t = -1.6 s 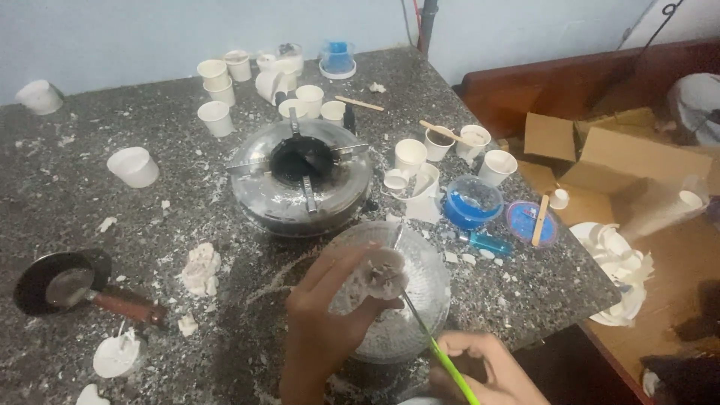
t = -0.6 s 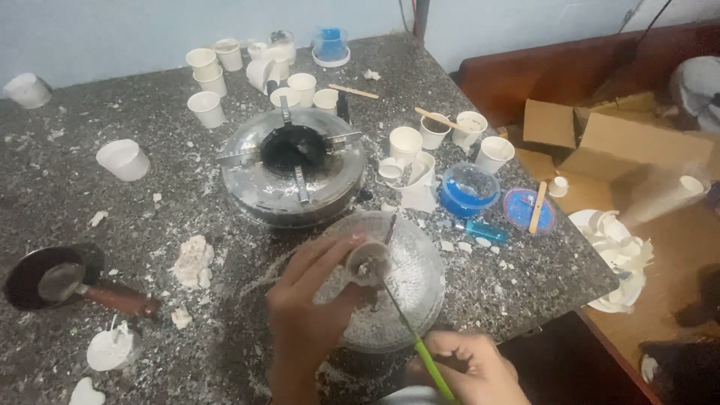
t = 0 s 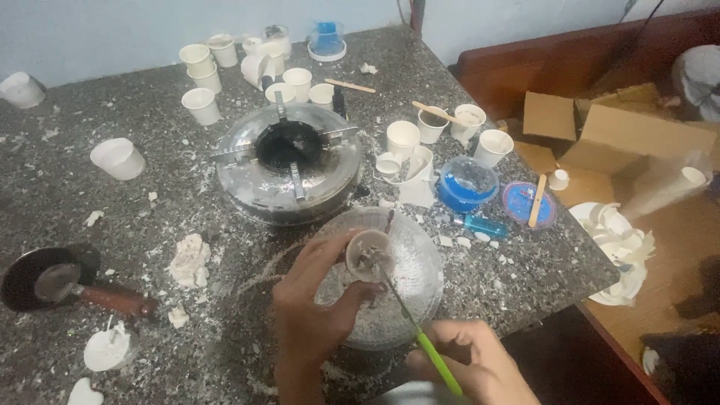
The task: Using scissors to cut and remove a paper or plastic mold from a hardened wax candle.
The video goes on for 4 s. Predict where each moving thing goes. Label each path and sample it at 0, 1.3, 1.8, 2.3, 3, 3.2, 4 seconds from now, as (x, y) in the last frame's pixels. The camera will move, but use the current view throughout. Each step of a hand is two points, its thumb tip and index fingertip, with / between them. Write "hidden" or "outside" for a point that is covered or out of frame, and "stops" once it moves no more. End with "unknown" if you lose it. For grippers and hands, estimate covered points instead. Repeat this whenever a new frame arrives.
green-handled scissors: (423, 337) (407, 345) (412, 343) (416, 333) (427, 313) (432, 327) (432, 336)
small wax candle in a cup mold: (369, 255) (353, 252) (341, 255) (343, 258) (348, 258) (352, 261) (366, 273)
left hand: (377, 281)/(356, 233) (365, 274)/(335, 220) (354, 278)/(329, 226) (352, 274)/(327, 235) (355, 280)/(329, 235) (356, 287)/(339, 229) (362, 291)/(363, 242)
right hand: (406, 360)/(427, 377) (389, 372)/(414, 387) (401, 377)/(451, 383) (418, 360)/(452, 381) (435, 340)/(445, 363) (437, 349)/(470, 372) (437, 371)/(458, 386)

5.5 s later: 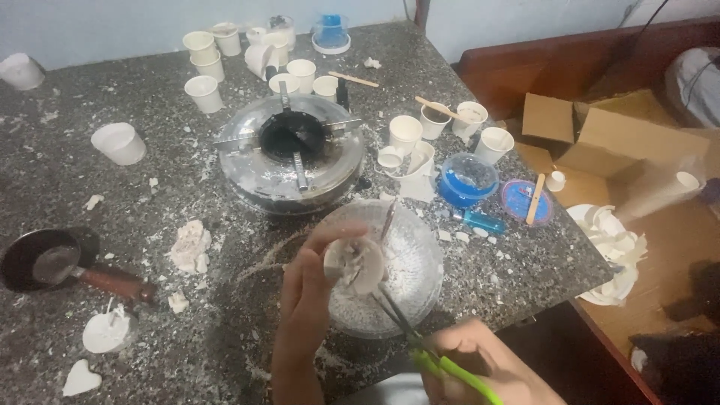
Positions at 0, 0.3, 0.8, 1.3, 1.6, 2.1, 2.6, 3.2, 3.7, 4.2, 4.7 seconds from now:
green-handled scissors: (423, 350) (419, 351) (407, 347) (404, 338) (403, 343) (400, 349) (400, 345) (396, 347) (408, 332) (405, 307) (420, 281)
small wax candle in a cup mold: (354, 266) (352, 267) (353, 265) (354, 258) (341, 256) (341, 255) (348, 257) (343, 262) (315, 226) (344, 218) (350, 232)
left hand: (314, 249)/(362, 236) (327, 258)/(367, 241) (308, 248)/(374, 248) (320, 240)/(377, 238) (304, 241)/(367, 242) (297, 237)/(365, 240) (308, 239)/(370, 235) (302, 242)/(364, 244) (283, 229)/(315, 199) (337, 235)/(337, 201) (356, 252)/(351, 206)
right hand: (446, 386)/(427, 361) (424, 386)/(440, 397) (414, 375)/(413, 369) (407, 373)/(422, 375) (398, 376)/(411, 383) (401, 379)/(404, 364) (400, 377)/(399, 353) (390, 373)/(401, 384) (393, 364)/(414, 374) (396, 329)/(435, 354) (411, 298)/(432, 329)

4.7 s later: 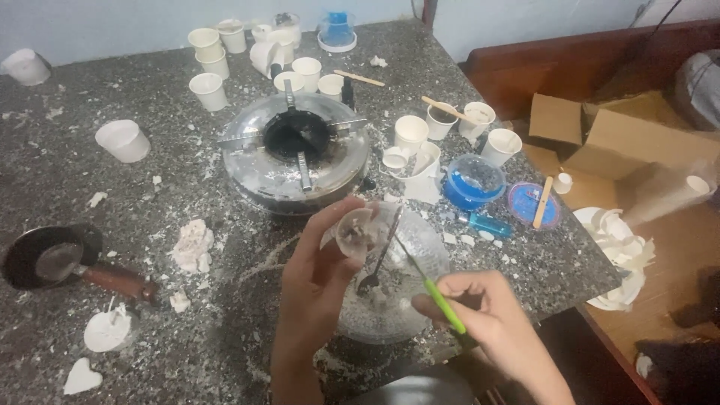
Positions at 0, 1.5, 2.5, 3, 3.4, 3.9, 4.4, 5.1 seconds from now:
green-handled scissors: (429, 283) (424, 314) (440, 300) (427, 299) (423, 298) (426, 290) (440, 283) (423, 316)
small wax candle in a cup mold: (359, 233) (357, 236) (364, 243) stops
left hand: (365, 253)/(360, 206) (365, 262)/(353, 210) (361, 270)/(356, 213) (369, 271)/(355, 217) (370, 273)/(356, 222) (368, 269)/(360, 217) (367, 263)/(350, 213) (388, 266)/(357, 217)
right hand: (419, 301)/(440, 332) (413, 343)/(440, 358) (439, 325)/(467, 346) (426, 325)/(438, 338) (421, 323)/(436, 335) (417, 312)/(416, 317) (425, 307)/(431, 321) (404, 345)/(454, 351)

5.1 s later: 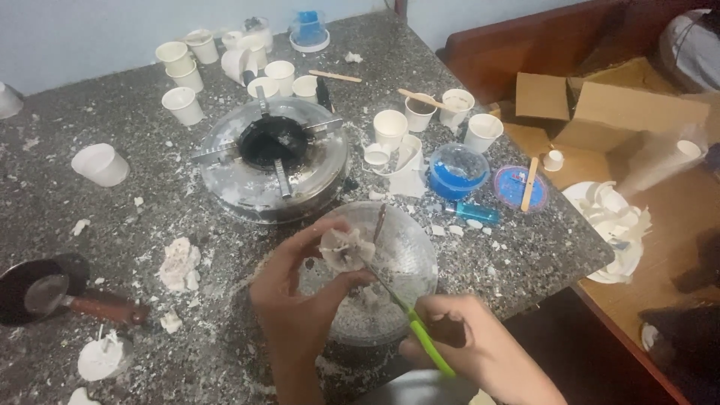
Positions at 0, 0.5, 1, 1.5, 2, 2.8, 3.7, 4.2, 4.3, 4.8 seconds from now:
green-handled scissors: (412, 316) (411, 318) (423, 323) (429, 320) (428, 319) (426, 326) (418, 327) (425, 317) (420, 323) (414, 315)
small wax candle in a cup mold: (345, 249) (337, 249) (355, 273) (355, 271) (356, 275) (337, 256) (341, 248) stops
left hand: (370, 270)/(332, 225) (351, 264)/(320, 220) (361, 294)/(351, 233) (365, 295)/(362, 244) (358, 290)/(348, 244) (348, 271)/(326, 227) (351, 268)/(331, 220) (351, 268)/(325, 234) (355, 271)/(322, 244) (351, 267)/(323, 238)
right hand: (395, 347)/(445, 349) (402, 350)/(457, 347) (429, 348)/(465, 359) (432, 358)/(467, 350) (437, 342)/(447, 363) (430, 347)/(436, 367) (411, 363)/(462, 356) (424, 328)/(459, 352) (430, 340)/(465, 342) (402, 349)/(424, 357)

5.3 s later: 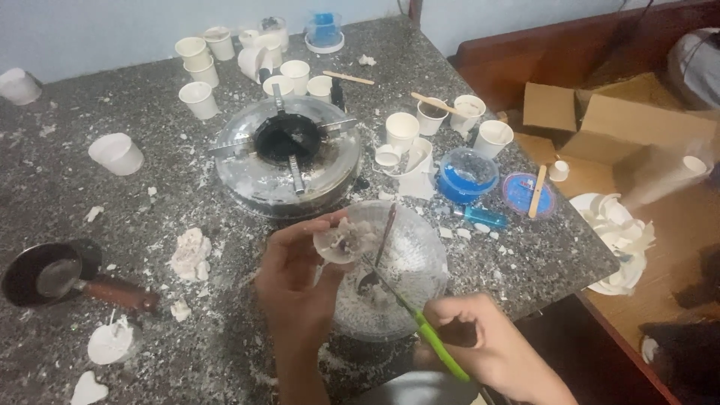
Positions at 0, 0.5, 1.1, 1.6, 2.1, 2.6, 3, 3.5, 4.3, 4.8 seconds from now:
green-handled scissors: (420, 318) (417, 318) (417, 324) (415, 323) (413, 323) (415, 314) (415, 302) (436, 296) (433, 230) (403, 216)
small wax candle in a cup mold: (342, 240) (352, 244) (339, 237) (353, 246) (347, 235) (357, 236) (355, 231) (350, 230) (361, 232) (327, 222)
left hand: (355, 257)/(327, 227) (362, 264)/(334, 228) (351, 252)/(326, 224) (366, 260)/(343, 229) (357, 252)/(334, 223) (354, 247)/(342, 231) (357, 247)/(343, 227) (351, 244)/(336, 228) (371, 256)/(354, 227) (333, 240)/(309, 206)
right hand: (410, 352)/(459, 353) (407, 356)/(441, 354) (412, 350)/(415, 355) (401, 360)/(444, 357) (401, 355)/(436, 365) (396, 339)/(455, 344) (408, 328)/(427, 343) (426, 324)/(452, 348) (460, 256)/(480, 267) (424, 229)/(443, 226)

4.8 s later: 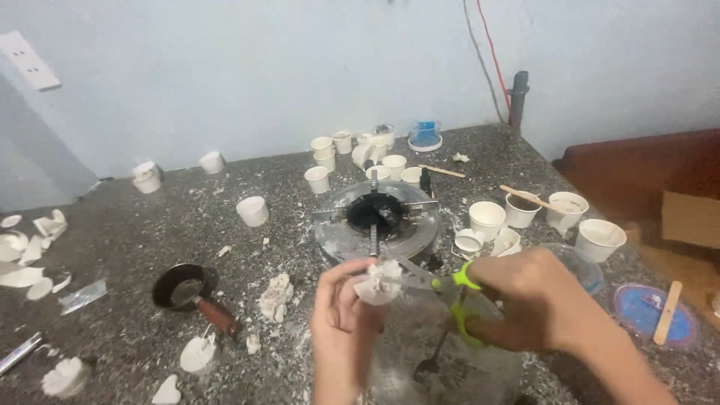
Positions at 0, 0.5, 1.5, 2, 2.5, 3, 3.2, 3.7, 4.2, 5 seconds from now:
green-handled scissors: (450, 292) (427, 269) (419, 271) (416, 295) (419, 304) (419, 311) (426, 311) (417, 307) (423, 313) (425, 305)
small wax candle in a cup mold: (379, 282) (361, 247) (348, 280) (335, 275) (349, 278) (326, 282) (329, 282) (327, 282) (342, 278) (344, 273)
left hand: (381, 300)/(366, 266) (373, 268)/(358, 230) (359, 302)/(345, 269) (340, 294)/(319, 263) (357, 296)/(336, 262) (351, 295)/(318, 264) (352, 295)/(318, 263) (350, 296)/(317, 262) (361, 296)/(321, 258) (356, 296)/(321, 264)
right hand: (470, 310)/(489, 310) (428, 294)/(453, 278) (432, 283)/(444, 269) (414, 326)/(447, 325) (417, 333)/(452, 332) (442, 320)/(470, 319) (429, 333)/(460, 331) (430, 320)/(468, 324) (421, 344)/(452, 336) (426, 331)/(457, 328)

